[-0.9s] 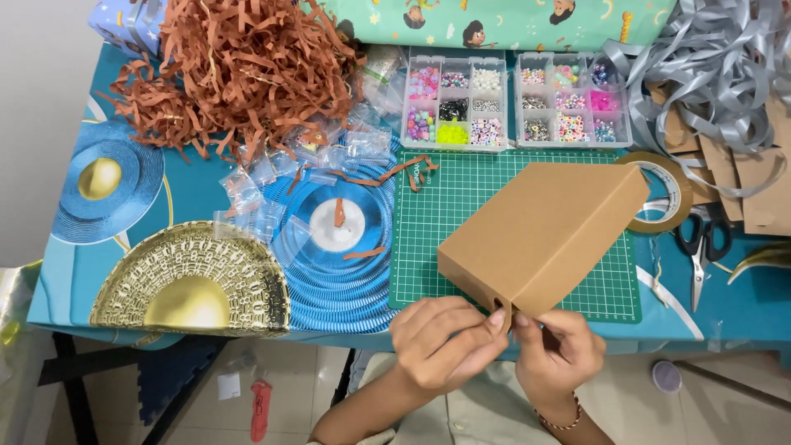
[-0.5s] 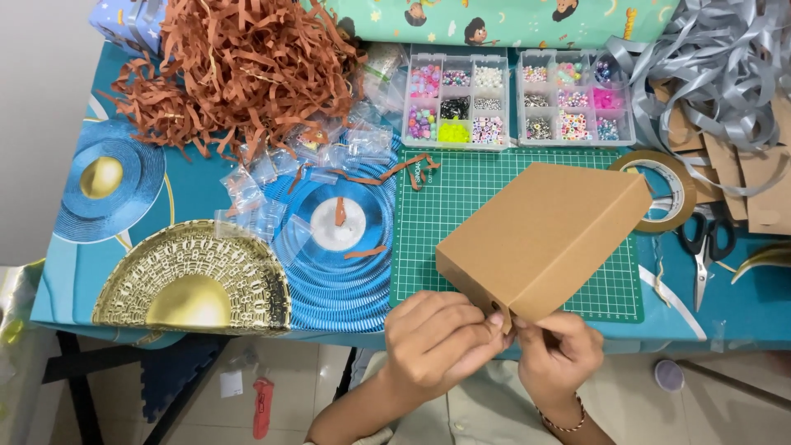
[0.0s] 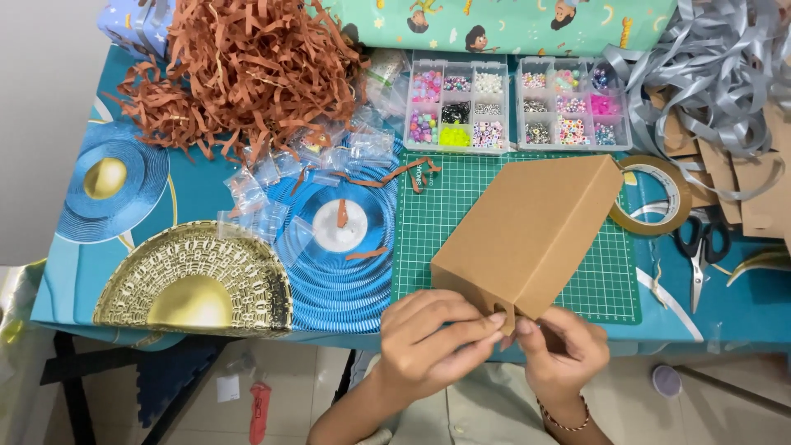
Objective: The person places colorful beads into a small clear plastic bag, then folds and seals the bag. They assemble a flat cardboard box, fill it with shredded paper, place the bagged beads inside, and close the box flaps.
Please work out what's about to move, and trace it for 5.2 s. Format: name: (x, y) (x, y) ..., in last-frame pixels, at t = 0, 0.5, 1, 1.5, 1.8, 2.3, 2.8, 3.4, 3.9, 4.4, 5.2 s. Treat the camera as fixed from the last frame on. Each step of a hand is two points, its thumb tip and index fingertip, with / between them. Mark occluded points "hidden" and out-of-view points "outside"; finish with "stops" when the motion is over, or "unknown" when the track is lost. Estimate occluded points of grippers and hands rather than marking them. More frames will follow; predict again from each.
brown cardboard box: (531, 235) (530, 234) (527, 234) (526, 237) (524, 236) (522, 228) (522, 231) (507, 221) (504, 221) (504, 217) (507, 230)
left hand: (494, 324)/(497, 323) (497, 325)/(490, 328) (502, 318)/(486, 333) (493, 305)/(482, 306) (496, 319)/(494, 324) (491, 313)/(486, 318) (495, 314)/(485, 325) (506, 321)/(499, 322) (506, 312)/(499, 315) (511, 310)/(494, 293) (466, 283)/(474, 254)
right hand: (523, 321)/(522, 311) (521, 317)/(527, 315) (522, 316)/(530, 315) (512, 320)/(515, 323) (514, 317)/(523, 322) (515, 312)/(518, 309) (516, 314)/(521, 311) (520, 307)/(525, 301) (526, 309)/(527, 297) (526, 301)/(527, 292) (540, 223)/(598, 171)

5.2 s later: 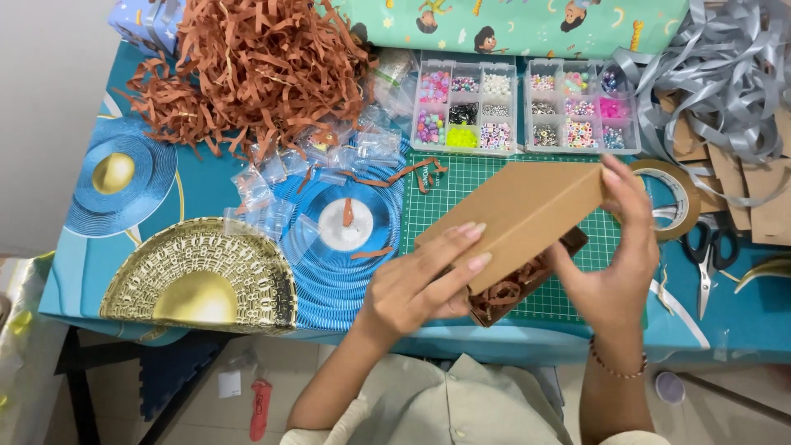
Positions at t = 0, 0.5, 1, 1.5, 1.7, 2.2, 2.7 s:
brown cardboard box: (513, 232) (500, 232) (487, 244) (487, 241) (489, 238) (483, 233) (481, 232)
left hand: (471, 285)/(479, 256) (439, 294)/(458, 238) (429, 305)/(462, 291) (429, 292)/(447, 278) (429, 288)/(450, 277) (427, 281)/(447, 274) (437, 244)/(411, 191)
right hand: (546, 226)/(605, 175) (590, 255)/(601, 259) (564, 290)/(545, 267) (556, 281)/(546, 267) (567, 286)/(548, 266) (553, 278)/(545, 271) (535, 236)/(542, 177)

